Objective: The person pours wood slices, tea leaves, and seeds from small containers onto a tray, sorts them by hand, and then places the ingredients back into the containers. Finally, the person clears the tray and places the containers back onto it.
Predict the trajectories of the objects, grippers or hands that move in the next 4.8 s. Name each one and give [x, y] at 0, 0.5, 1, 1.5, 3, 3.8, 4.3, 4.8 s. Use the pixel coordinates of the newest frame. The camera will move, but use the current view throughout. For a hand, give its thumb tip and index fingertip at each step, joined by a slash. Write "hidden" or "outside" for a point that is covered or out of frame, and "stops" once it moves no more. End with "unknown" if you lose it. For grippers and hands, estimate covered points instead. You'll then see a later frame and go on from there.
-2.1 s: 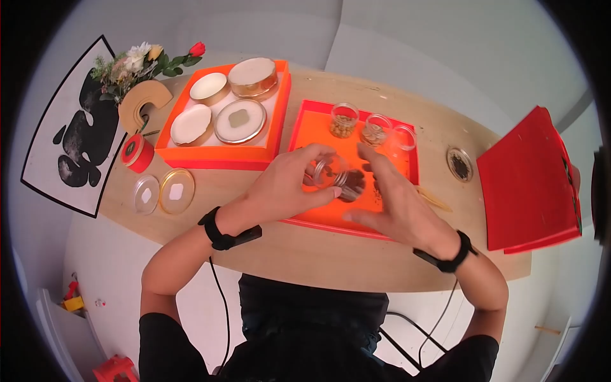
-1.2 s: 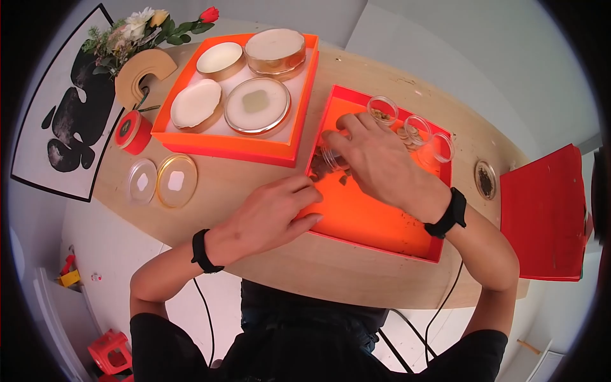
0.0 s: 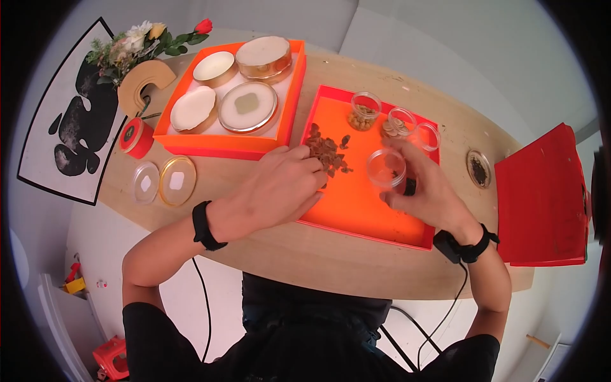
clear plastic jar: [387, 169] [387, 199] [393, 212] [395, 218] stops
clear plastic jar: [364, 111] [364, 111] [364, 111] [364, 111] [350, 104] [336, 119] [332, 115] [330, 113]
pile of dark brown chips: [327, 153] [325, 147] [323, 143] [316, 132] [329, 176] stops
pile of green-yellow seeds: [361, 118] [361, 118] [361, 118] [361, 118] [352, 107] [336, 122] [320, 124] [326, 125]
left hand: [307, 200]/[314, 183] [343, 173]/[357, 146] [335, 192]/[352, 166] [333, 176]/[334, 148] [324, 208]/[329, 159] unknown
right hand: [387, 195]/[387, 148] [386, 223]/[389, 180] [393, 232]/[392, 190] [403, 163]/[395, 121] [352, 120]/[354, 90] [340, 122]/[333, 104] [342, 120]/[332, 104] [342, 116]/[337, 106]

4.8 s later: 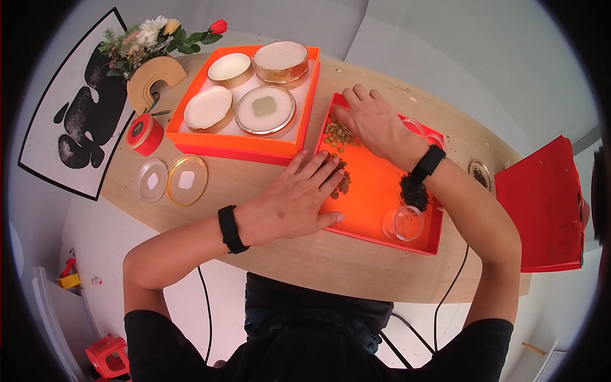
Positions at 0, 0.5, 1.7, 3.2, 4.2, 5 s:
clear plastic jar: [344, 121] [349, 114] [389, 159] [386, 139] stops
clear plastic jar: [411, 127] [411, 127] [411, 127] [394, 178] [369, 189] [355, 203]
pile of dark brown chips: [342, 181] [342, 181] [342, 181] [336, 167] stops
pile of round wood slices: hidden hidden hidden [391, 177] [369, 188] [354, 205]
right hand: [355, 125]/[351, 115] [361, 116]/[360, 107] [385, 177]/[391, 143] [399, 188]/[388, 153] [379, 206]/[366, 172] [371, 207]/[359, 199]

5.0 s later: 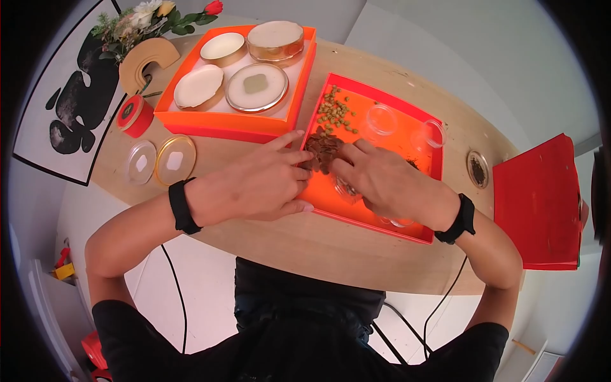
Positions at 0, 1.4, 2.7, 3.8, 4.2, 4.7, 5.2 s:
clear plastic jar: [396, 220] [396, 220] [396, 220] [404, 211] [398, 199] [391, 206] [429, 169]
clear plastic jar: [380, 120] [380, 120] [376, 96] [379, 105] stops
clear plastic jar: [347, 185] [359, 161] [402, 114] [408, 115] stops
left hand: [304, 210]/[300, 185] [305, 206]/[306, 181] [371, 105]/[377, 80] [370, 112]/[382, 86] [349, 196]/[369, 154] [377, 221]/[403, 181] [362, 213]/[379, 182]
right hand: [365, 190]/[352, 181] [367, 182]/[356, 161] [399, 131]/[404, 100] [401, 231]/[415, 184] [403, 221]/[409, 180] [397, 230]/[412, 185] [438, 180]/[437, 155]

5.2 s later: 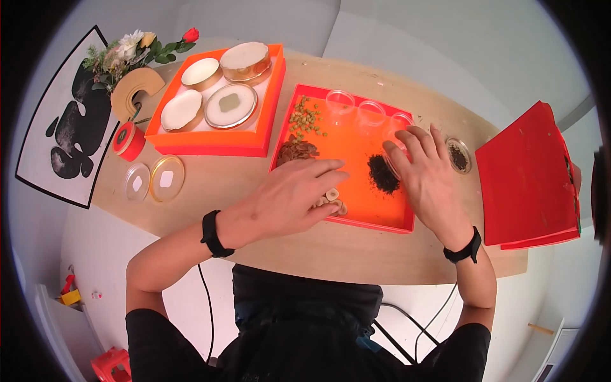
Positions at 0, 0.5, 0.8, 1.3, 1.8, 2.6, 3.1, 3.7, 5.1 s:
clear plastic jar: [395, 158] [377, 135] [355, 126] [350, 114] [349, 109] stops
clear plastic jar: [339, 106] [339, 106] [331, 105] [317, 102] [346, 154] [351, 155] [346, 155] [343, 160] [347, 154]
left hand: [331, 207]/[343, 175] [316, 139]/[332, 106] [333, 119]/[347, 94] [313, 117]/[315, 90] [332, 171]/[343, 146] [305, 126]/[314, 92] [289, 111]/[291, 90] [316, 141]/[323, 117] [322, 136]/[330, 107]
right hand: [406, 166]/[397, 141] [369, 152]/[376, 114] [354, 144]/[355, 113] [350, 128]/[354, 102] [373, 136]/[371, 113] [349, 174]/[355, 139] [354, 148]/[357, 130] [345, 178]/[345, 136] [335, 200]/[342, 190]

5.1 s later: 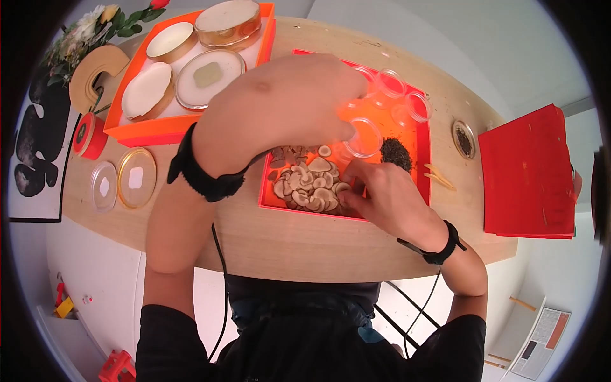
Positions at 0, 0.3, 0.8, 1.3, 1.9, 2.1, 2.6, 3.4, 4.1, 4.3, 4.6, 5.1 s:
round wood slice: hidden [353, 188] [372, 135] [367, 128] [356, 140] [356, 140] [356, 140] [356, 140] [356, 140] [356, 140] [356, 140] hidden
round wood slice: hidden hidden hidden hidden hidden hidden hidden hidden hidden hidden [331, 168] [379, 144]
left hand: [340, 122]/[348, 83] [337, 133]/[351, 113] [349, 122]/[355, 110] [371, 134]/[356, 125] [330, 130]/[325, 123] [312, 137]/[305, 132] [314, 151]/[313, 139] [345, 135]/[347, 125] [320, 175]/[321, 158] [320, 181]/[319, 164] [323, 174]/[320, 162] [370, 137]/[365, 127]
right hand: [347, 195]/[354, 183] [365, 188]/[366, 186] [390, 130]/[392, 133] [402, 128]/[401, 127] [387, 126]/[386, 124] [382, 133]/[382, 120] [391, 134]/[388, 128] [390, 134]/[390, 136] [390, 133]/[392, 132] [392, 131]/[392, 132] [386, 131]/[386, 131] [383, 136]/[382, 136]

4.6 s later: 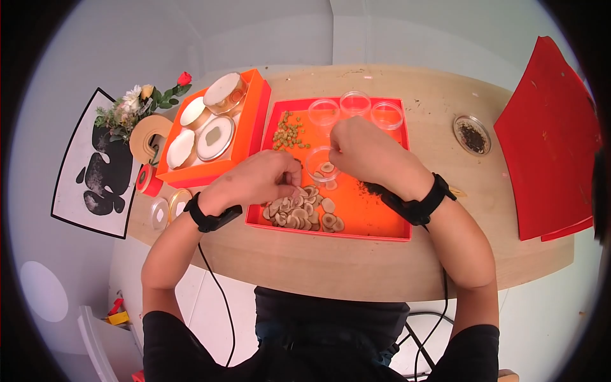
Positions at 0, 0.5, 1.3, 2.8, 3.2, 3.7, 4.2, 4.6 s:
round wood slice: [300, 191] [316, 161] hidden hidden hidden hidden hidden hidden
round wood slice: hidden hidden hidden [303, 190] [315, 162] hidden hidden hidden
left hand: [293, 196]/[289, 187] [305, 157]/[300, 151] [306, 172]/[313, 136] [293, 183]/[291, 177] [299, 158]/[297, 154] [284, 199]/[285, 188] [286, 207]/[289, 191] [287, 206]/[288, 190]
right hand: [338, 149]/[343, 149] [336, 154]/[343, 155] [337, 154]/[349, 151] [341, 158]/[344, 155] [337, 162]/[338, 159] stops

